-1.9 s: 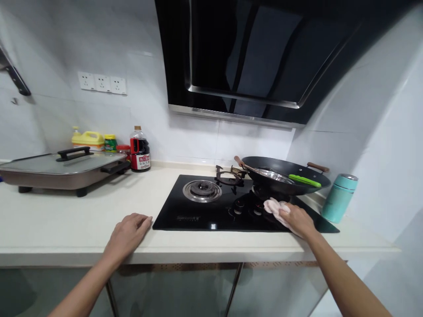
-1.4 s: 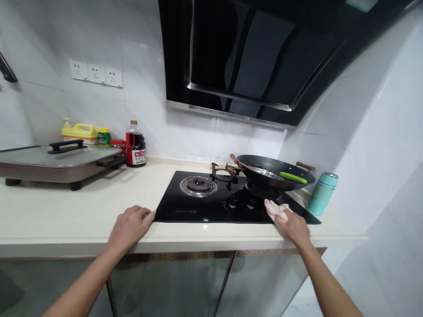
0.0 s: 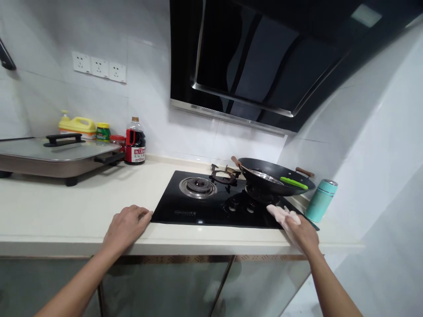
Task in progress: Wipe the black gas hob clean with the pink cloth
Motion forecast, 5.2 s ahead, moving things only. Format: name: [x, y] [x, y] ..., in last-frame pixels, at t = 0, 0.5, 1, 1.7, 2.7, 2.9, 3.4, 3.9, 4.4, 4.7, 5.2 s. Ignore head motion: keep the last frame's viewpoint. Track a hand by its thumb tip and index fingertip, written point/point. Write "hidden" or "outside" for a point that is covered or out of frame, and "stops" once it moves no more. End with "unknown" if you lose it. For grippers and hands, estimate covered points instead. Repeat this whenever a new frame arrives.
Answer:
pink cloth: [283, 217] [259, 203] [256, 204] [198, 220] [246, 226] [255, 227] [147, 227] [161, 243] [209, 240] [180, 246] [70, 252]
left hand: [151, 213]/[149, 217] [152, 214]/[149, 218] [151, 213]/[149, 218] [150, 212]/[149, 219] [147, 212]/[148, 218] [148, 212]/[148, 218] [136, 211]/[143, 210] [167, 264]/[170, 226] [220, 264]/[216, 239] [181, 263]/[184, 241] [55, 271]/[72, 239]
right hand: [288, 216]/[290, 217] [258, 203]/[258, 202] [257, 207]/[257, 204] [195, 231]/[193, 216] unknown

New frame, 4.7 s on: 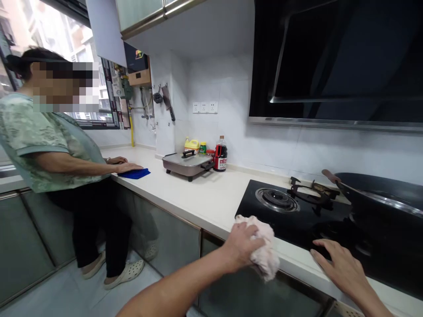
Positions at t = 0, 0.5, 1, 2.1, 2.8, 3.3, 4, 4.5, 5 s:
pink cloth: [260, 244] [194, 216] [250, 240] [193, 217] [279, 256] [270, 254] [247, 238] hidden hidden
left hand: [262, 259]/[264, 241] [188, 224]/[195, 208] [264, 270]/[264, 248] [189, 228]/[195, 211] [291, 281]/[295, 254] [265, 281]/[275, 249] [229, 209]/[227, 205] [228, 210]/[227, 210] [233, 211]/[230, 210]
right hand: [314, 251]/[314, 246] [313, 250]/[311, 244] [314, 251]/[312, 244] [315, 252]/[312, 244] [325, 259]/[320, 248] [273, 276]/[274, 248] [252, 255]/[243, 232] unknown

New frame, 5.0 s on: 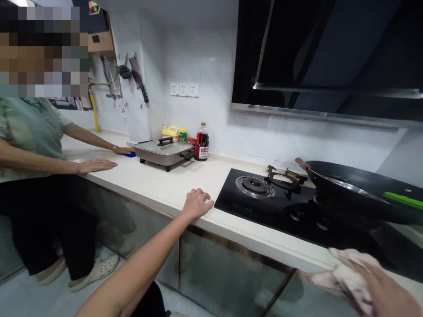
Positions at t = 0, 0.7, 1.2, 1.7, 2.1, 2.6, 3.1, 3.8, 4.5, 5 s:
pink cloth: hidden [228, 237] [343, 275] [312, 232] [301, 232] [273, 225] [245, 202] [222, 204] [294, 224] [317, 231]
left hand: [212, 202]/[210, 200] [209, 201]/[208, 201] [208, 201]/[209, 201] [208, 201]/[208, 202] [209, 202]/[209, 202] [211, 203]/[210, 201] [211, 201]/[209, 202] [204, 193]/[205, 198] [204, 196]/[206, 197] [206, 197]/[207, 198]

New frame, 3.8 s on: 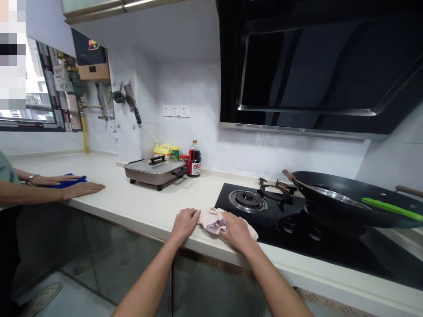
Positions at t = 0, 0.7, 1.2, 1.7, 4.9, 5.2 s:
pink cloth: [217, 222] [289, 238] [312, 244] [335, 250] [284, 269] [356, 276]
right hand: [218, 228]/[217, 216] [293, 243]/[293, 238] unknown

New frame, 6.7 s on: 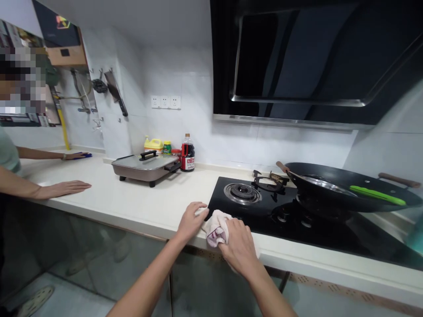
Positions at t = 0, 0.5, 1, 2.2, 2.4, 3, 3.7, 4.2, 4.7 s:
pink cloth: [217, 228] [237, 244] [278, 252] [208, 242] [208, 238] [204, 207] [213, 194] [225, 209] [229, 207]
left hand: [206, 211]/[209, 208] [236, 266]/[237, 233] [291, 284]/[282, 250] [199, 248]/[206, 232] [205, 233]/[208, 225] [210, 211]/[204, 197] [213, 195]/[211, 190] [225, 217]/[227, 212] [230, 210]/[231, 203]
right hand: [225, 241]/[222, 225] [279, 235]/[274, 227] [290, 236]/[281, 228] [281, 238]/[279, 227] stops

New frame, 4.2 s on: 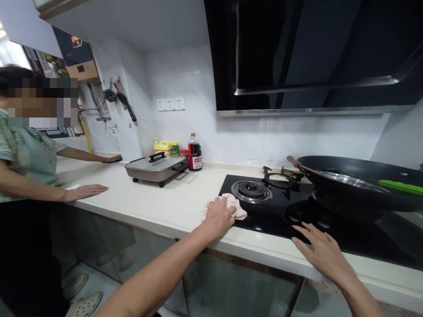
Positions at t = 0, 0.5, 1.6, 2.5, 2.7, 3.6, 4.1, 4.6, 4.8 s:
pink cloth: [231, 208] [236, 206] [238, 215] [272, 224] [246, 220] [274, 214] [279, 227] [256, 200] [246, 199]
left hand: [231, 216]/[233, 210] [237, 209]/[237, 201] [235, 222]/[239, 214] [274, 237]/[275, 226] [245, 232]/[249, 222] [285, 220]/[281, 212] [292, 245]/[292, 230] [257, 204]/[257, 196] [247, 203]/[248, 194]
right hand: [294, 238]/[293, 227] [294, 239]/[292, 227] [295, 239]/[293, 227] [296, 240]/[295, 227] [297, 240]/[294, 228] [298, 238]/[294, 229] [304, 242]/[296, 232] [296, 240]/[295, 230] [297, 240]/[295, 229]

